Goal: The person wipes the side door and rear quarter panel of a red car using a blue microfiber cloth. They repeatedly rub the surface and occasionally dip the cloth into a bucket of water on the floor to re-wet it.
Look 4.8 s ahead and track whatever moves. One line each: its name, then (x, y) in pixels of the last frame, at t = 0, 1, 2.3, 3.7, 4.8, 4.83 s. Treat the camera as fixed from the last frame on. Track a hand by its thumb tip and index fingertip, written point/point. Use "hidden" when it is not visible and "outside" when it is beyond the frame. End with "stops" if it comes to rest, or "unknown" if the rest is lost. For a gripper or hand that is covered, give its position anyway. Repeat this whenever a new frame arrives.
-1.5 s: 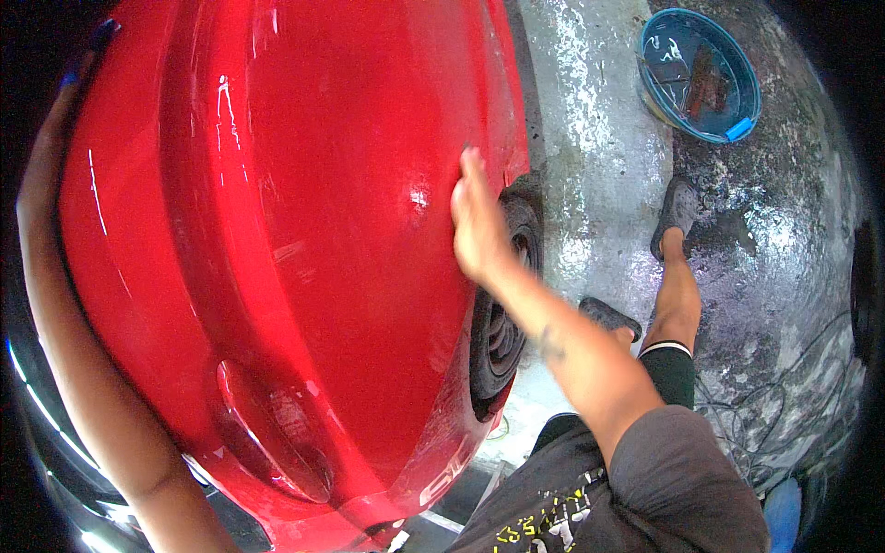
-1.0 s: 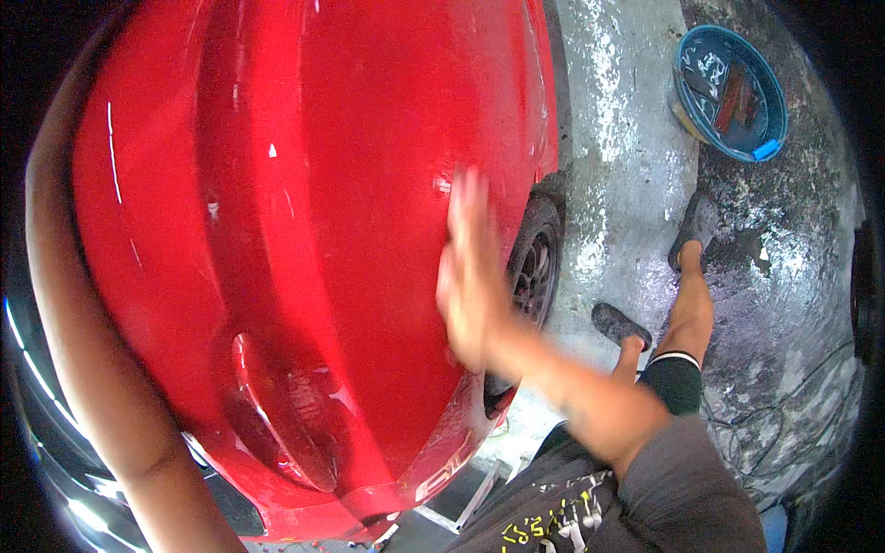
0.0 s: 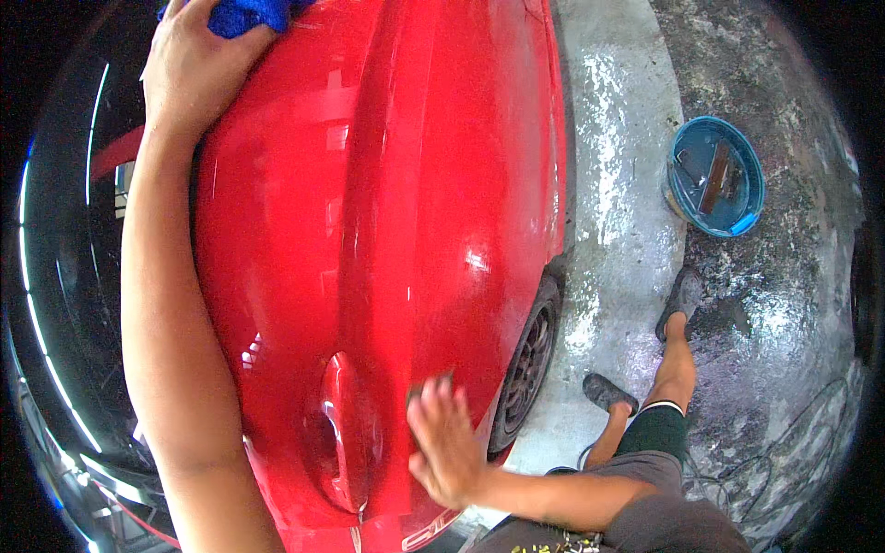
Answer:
blue microfiber cloth: (249, 15) outside outside outside hidden outside
small dark gray sanding pad: (422, 391) (437, 87) (480, 75) (494, 58) hidden hidden
left hand: (243, 27)/(226, 1) outside outside outside unknown
right hand: (406, 417)/(414, 354) (425, 142)/(437, 84) (455, 99)/(473, 52) (488, 74)/(497, 47) (531, 14)/(532, 15) (527, 24)/(528, 24)

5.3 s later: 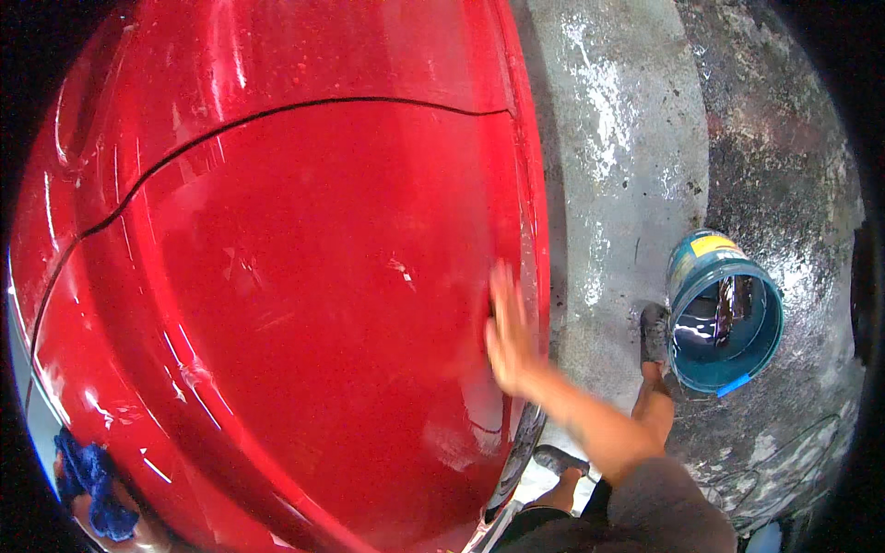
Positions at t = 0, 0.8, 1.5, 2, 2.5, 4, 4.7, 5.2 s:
blue microfiber cloth: (93, 481) (84, 464) (82, 411) (79, 414) (103, 443) (116, 487) (102, 494) (103, 500)
small dark gray sanding pad: hidden hidden hidden hidden (345, 498) (197, 393) (196, 476) (269, 528)
left hand: (98, 452)/(73, 452) (90, 449)/(64, 450) (91, 409)/(47, 398) (106, 418)/(53, 398) (129, 453)/(90, 438) (122, 487)/(103, 482) (112, 495)/(91, 491) (104, 499)/(98, 498)
right hand: (489, 305)/(497, 257) (471, 314)/(486, 257) (429, 470)/(437, 433) (355, 482)/(347, 437) (347, 522)/(328, 494) (241, 457)/(217, 375) (243, 517)/(199, 458) (269, 532)/(232, 502)

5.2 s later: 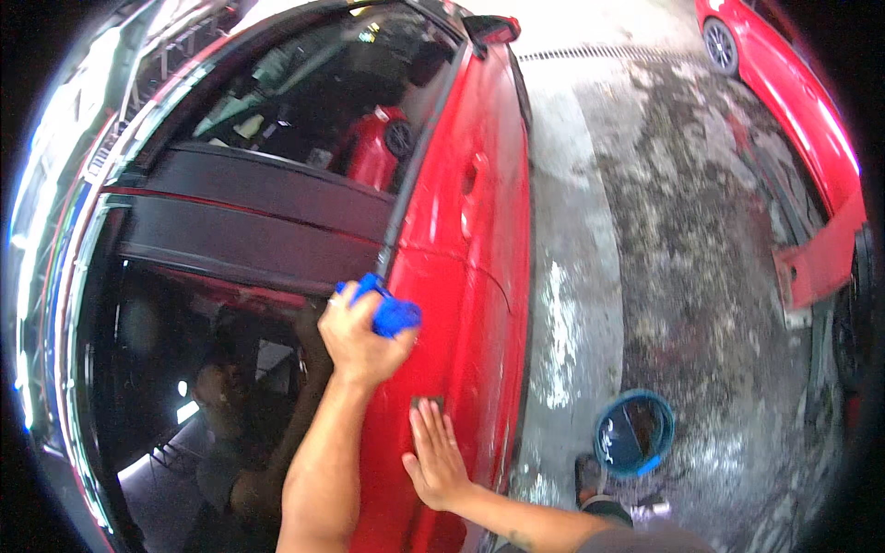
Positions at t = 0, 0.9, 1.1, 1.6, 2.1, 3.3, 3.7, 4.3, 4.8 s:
blue microfiber cloth: (390, 312) (376, 294) (369, 295) (368, 290) (358, 306) (363, 312) (378, 313) (395, 306) (390, 302)
small dark gray sanding pad: (427, 405) hidden hidden hidden hidden (404, 369) (407, 412) (450, 259) (431, 318)
left hand: (400, 312)/(378, 310) (394, 295)/(370, 290) (392, 298)/(369, 291) (387, 288)/(363, 287) (375, 295)/(353, 298) (381, 301)/(362, 300) (389, 310)/(368, 309) (408, 310)/(387, 306) (402, 310)/(378, 301)
right hand: (405, 425)/(419, 381) (391, 374)/(407, 329) (392, 358)/(409, 316) (368, 411)/(378, 359) (386, 326)/(410, 280) (376, 405)/(387, 354) (383, 439)/(393, 392) (431, 314)/(447, 277) (408, 344)/(423, 308)

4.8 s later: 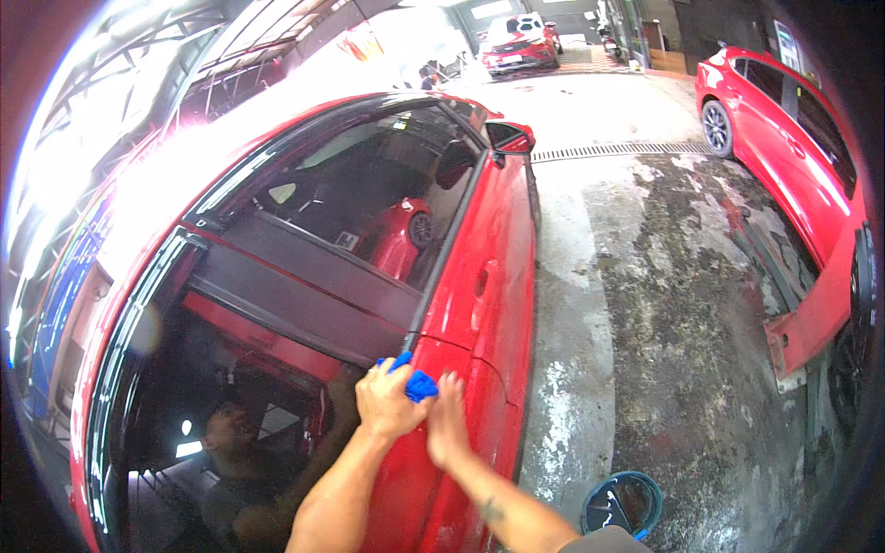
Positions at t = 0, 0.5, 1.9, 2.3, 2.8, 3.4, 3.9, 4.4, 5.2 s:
blue microfiber cloth: (418, 383) (368, 502) outside outside outside outside stops
small dark gray sanding pad: (447, 399) (426, 447) outside outside (419, 447) hidden hidden outside outside
left hand: (426, 390)/(409, 382) (374, 499)/(355, 504) outside outside outside outside outside outside outside
right hand: (425, 419)/(441, 390) (387, 486)/(401, 453) outside/(371, 552) outside/(388, 552) (393, 470)/(413, 438) outside outside outside outside

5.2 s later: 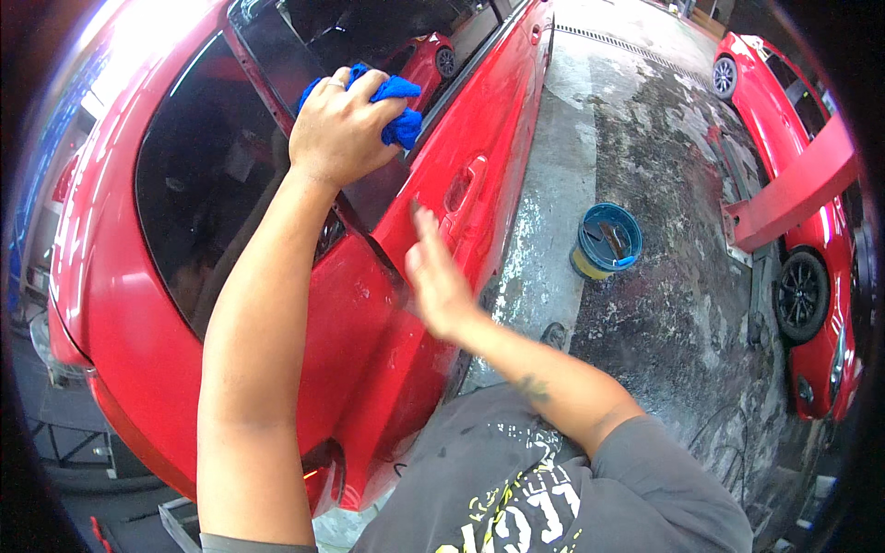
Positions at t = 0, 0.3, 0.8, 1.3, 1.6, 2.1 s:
blue microfiber cloth: (396, 111) (399, 107) (389, 118) (385, 135) stops
small dark gray sanding pad: (416, 212) (427, 173) (402, 238) (400, 311) (369, 272) (417, 204)
right hand: (411, 260)/(428, 219) (399, 230)/(427, 185) (409, 290)/(409, 237) (410, 351)/(397, 311) (389, 319)/(380, 263) (425, 259)/(422, 210)

